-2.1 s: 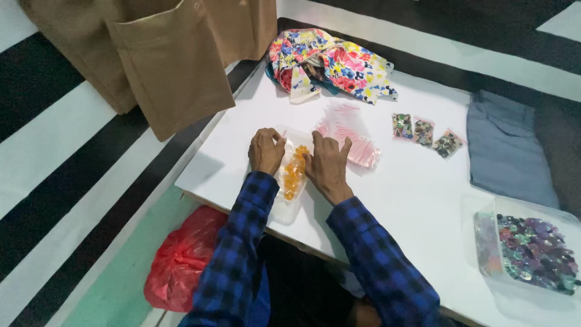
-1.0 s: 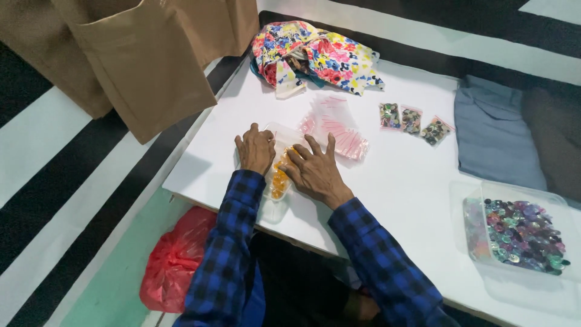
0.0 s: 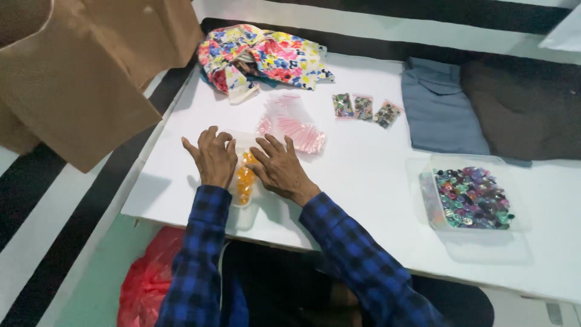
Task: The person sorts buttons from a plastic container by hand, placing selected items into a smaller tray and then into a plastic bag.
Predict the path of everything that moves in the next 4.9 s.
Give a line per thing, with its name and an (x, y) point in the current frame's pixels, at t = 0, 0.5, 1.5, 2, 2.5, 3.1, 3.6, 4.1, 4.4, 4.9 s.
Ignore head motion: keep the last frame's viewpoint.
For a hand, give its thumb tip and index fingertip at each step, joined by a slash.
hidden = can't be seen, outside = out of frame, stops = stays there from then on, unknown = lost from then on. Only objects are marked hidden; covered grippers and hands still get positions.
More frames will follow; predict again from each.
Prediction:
left hand: (233, 141)/(230, 140) (330, 144)/(327, 136) (440, 186)/(458, 169) (441, 189)/(460, 170) (450, 188)/(458, 180) (447, 179)/(456, 171) (444, 184)/(443, 186) (446, 185)/(445, 189) (449, 186)/(447, 190) (445, 181)/(447, 186)
right hand: (248, 167)/(251, 149) (356, 169)/(355, 160) (449, 185)/(450, 188) (450, 167)/(441, 169) (467, 175)/(459, 176) (476, 189)/(468, 178) (480, 192)/(472, 183) (478, 198)/(475, 189) (488, 191)/(485, 183) (466, 212)/(460, 209)

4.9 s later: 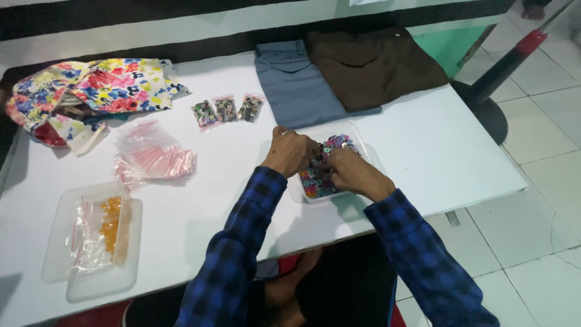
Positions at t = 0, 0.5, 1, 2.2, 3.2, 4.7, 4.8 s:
small bunch of orange buttons: (330, 150) (328, 154) (326, 158) (239, 196) stops
left hand: (308, 152)/(311, 155) (310, 168)/(305, 163) (313, 157)/(315, 152) (231, 197)/(231, 195) (235, 201)/(237, 192) stops
right hand: (329, 173)/(326, 173) (326, 164)/(323, 155) (327, 160)/(325, 150) (238, 198)/(236, 194) (238, 200)/(235, 187) (240, 199)/(239, 190) (240, 198)/(240, 190)

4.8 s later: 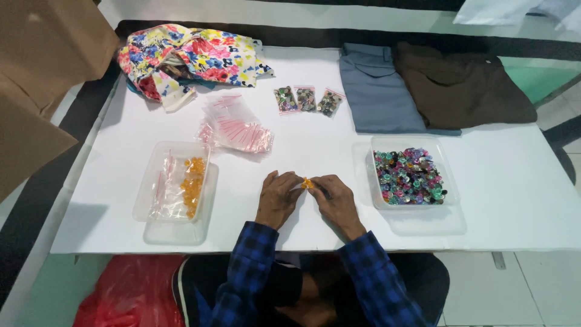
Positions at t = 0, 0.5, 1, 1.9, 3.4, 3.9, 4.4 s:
left hand: (303, 190)/(304, 181) (314, 187)/(316, 173) (374, 165)/(380, 162) (392, 165)/(395, 162) (390, 161)/(391, 150) (387, 158)/(391, 153) (381, 156)/(385, 147)
right hand: (311, 187)/(312, 179) (349, 194)/(348, 180) (408, 160)/(402, 161) (412, 163)/(400, 168) (403, 153)/(400, 156) (398, 153)/(393, 153) (386, 158)/(379, 161)

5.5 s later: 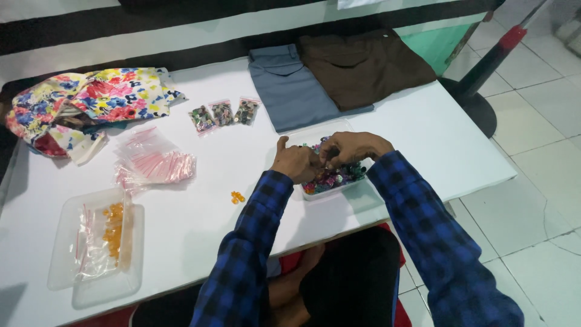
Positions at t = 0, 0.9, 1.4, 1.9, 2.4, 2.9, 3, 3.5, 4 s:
left hand: (314, 168)/(317, 172) (313, 161)/(315, 162) (309, 160)/(315, 162) (315, 169)/(313, 168) (310, 154)/(311, 155) (305, 150)/(306, 153) (305, 150)/(306, 153) (307, 143)/(310, 138) (306, 143)/(310, 137)
right hand: (330, 170)/(323, 166) (329, 153)/(321, 156) (321, 163)/(319, 160) (329, 156)/(319, 150) (320, 157)/(318, 153) (321, 160)/(322, 154) (324, 160)/(326, 154) (315, 140)/(310, 139) (308, 142)/(304, 144)

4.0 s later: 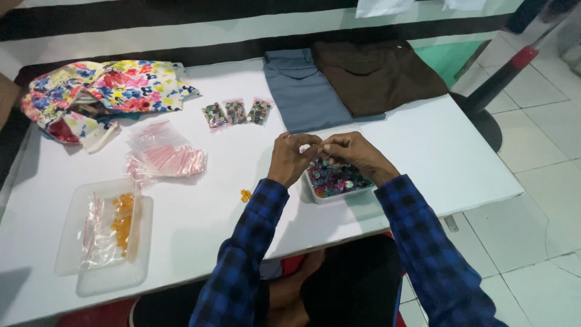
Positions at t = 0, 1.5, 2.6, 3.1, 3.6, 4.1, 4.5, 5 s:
left hand: (319, 147)/(324, 142) (245, 211)/(242, 198) (244, 211)/(242, 196) (242, 213)/(235, 196) (163, 165)/(164, 146) (171, 163)/(167, 148) stops
right hand: (322, 147)/(318, 148) (250, 210)/(250, 198) (249, 209)/(247, 194) (246, 211)/(246, 192) (181, 151)/(180, 142) (183, 145)/(173, 141) (173, 137)/(169, 134) (169, 151)/(170, 147)

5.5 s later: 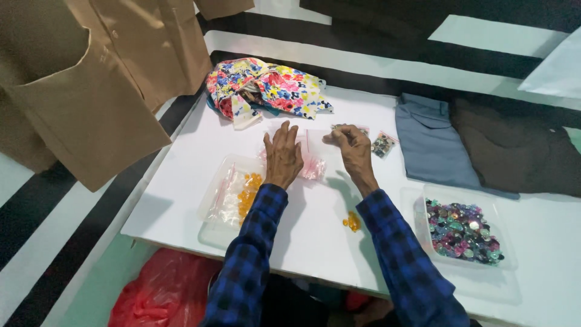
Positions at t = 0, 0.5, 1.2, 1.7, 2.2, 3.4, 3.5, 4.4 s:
small clear zip bag: (320, 142) (353, 178) (360, 192) (352, 187) (367, 198) (343, 209) stops
pinch of orange buttons: hidden hidden hidden hidden hidden (354, 215) (355, 215) (366, 228)
left hand: (298, 146)/(296, 127) (348, 188)/(342, 184) (356, 204)/(353, 204) (347, 203)/(347, 202) (367, 209)/(375, 192) (337, 210)/(338, 202) stops
right hand: (332, 131)/(330, 131) (369, 161)/(366, 163) (369, 202)/(374, 197) (366, 209)/(362, 200) (374, 210)/(370, 206) (362, 225)/(360, 218) (362, 225)/(357, 216) (368, 228)/(366, 220)

